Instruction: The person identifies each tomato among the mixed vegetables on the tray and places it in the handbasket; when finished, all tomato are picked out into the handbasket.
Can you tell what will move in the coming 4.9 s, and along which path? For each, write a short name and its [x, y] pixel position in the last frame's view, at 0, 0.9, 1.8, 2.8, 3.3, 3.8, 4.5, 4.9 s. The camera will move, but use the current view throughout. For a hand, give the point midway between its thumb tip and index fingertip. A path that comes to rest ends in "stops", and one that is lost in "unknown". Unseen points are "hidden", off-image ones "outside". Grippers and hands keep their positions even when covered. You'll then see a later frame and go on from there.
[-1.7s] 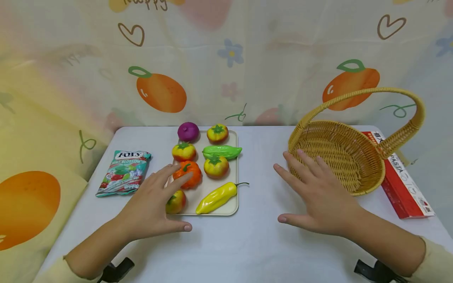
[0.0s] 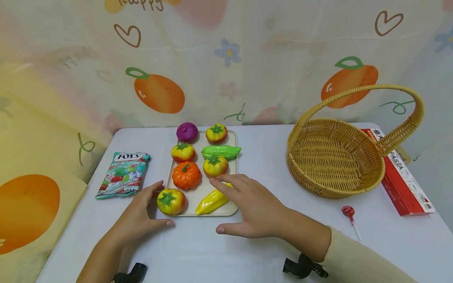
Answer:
yellow-red tomato: [171, 202] [171, 202] [170, 201] [169, 199] [181, 210] [202, 222] [240, 215] [268, 206]
left hand: [166, 200] [166, 200] [166, 200] [165, 200] [166, 198] [168, 195] [169, 190] [169, 192]
right hand: [208, 203] [173, 201] [166, 202] [167, 200] [178, 210] [201, 223] [238, 215] [266, 208]

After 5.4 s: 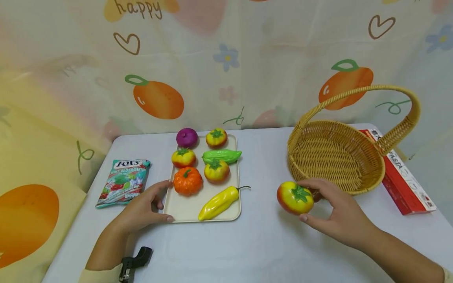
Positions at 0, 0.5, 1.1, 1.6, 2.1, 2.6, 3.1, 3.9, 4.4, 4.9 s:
yellow-red tomato: [295, 198] [314, 185] [322, 167] [324, 154] [319, 146] [314, 142] [311, 144] stops
right hand: [292, 200] [309, 187] [318, 167] [319, 154] [314, 144] [310, 140] [308, 142] [304, 142] [306, 141] [314, 136]

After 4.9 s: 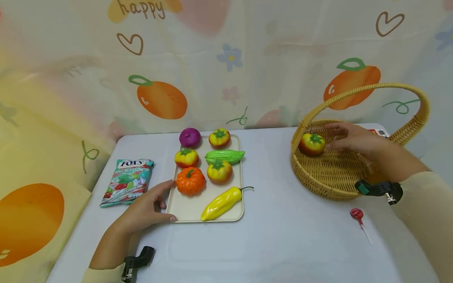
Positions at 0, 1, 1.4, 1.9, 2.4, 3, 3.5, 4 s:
right hand: [319, 136] [322, 145] [307, 160] [286, 167] [263, 166] [238, 167] [226, 167] [221, 169]

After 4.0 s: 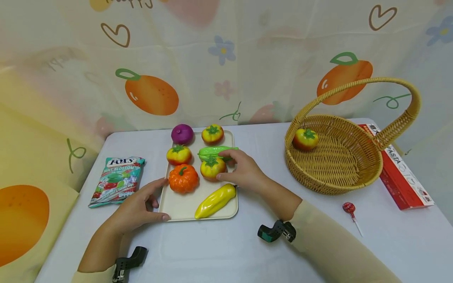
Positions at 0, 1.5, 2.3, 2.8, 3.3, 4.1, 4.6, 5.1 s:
yellow-red tomato: [213, 168] [213, 168] [218, 166] [228, 167] [239, 167] [256, 164] [272, 161] [288, 157]
right hand: [214, 165] [213, 166] [217, 164] [227, 165] [239, 164] [257, 162] [273, 160] [288, 154]

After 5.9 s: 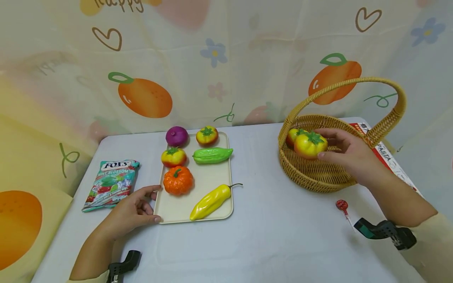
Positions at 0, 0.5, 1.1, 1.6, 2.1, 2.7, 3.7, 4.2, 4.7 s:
yellow-red tomato: [310, 145] [321, 136] [325, 127] [324, 130] [323, 136] stops
right hand: [311, 142] [320, 132] [323, 123] [322, 125] [321, 133] [320, 134] [326, 129] [323, 134] [305, 150]

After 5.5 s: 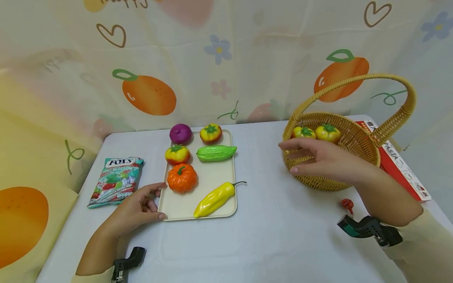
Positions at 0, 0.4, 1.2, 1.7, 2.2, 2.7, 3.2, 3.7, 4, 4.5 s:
right hand: [280, 160] [258, 158] [221, 153] [203, 149] [188, 145] [173, 146] [173, 144] [169, 147] [169, 149] [170, 153]

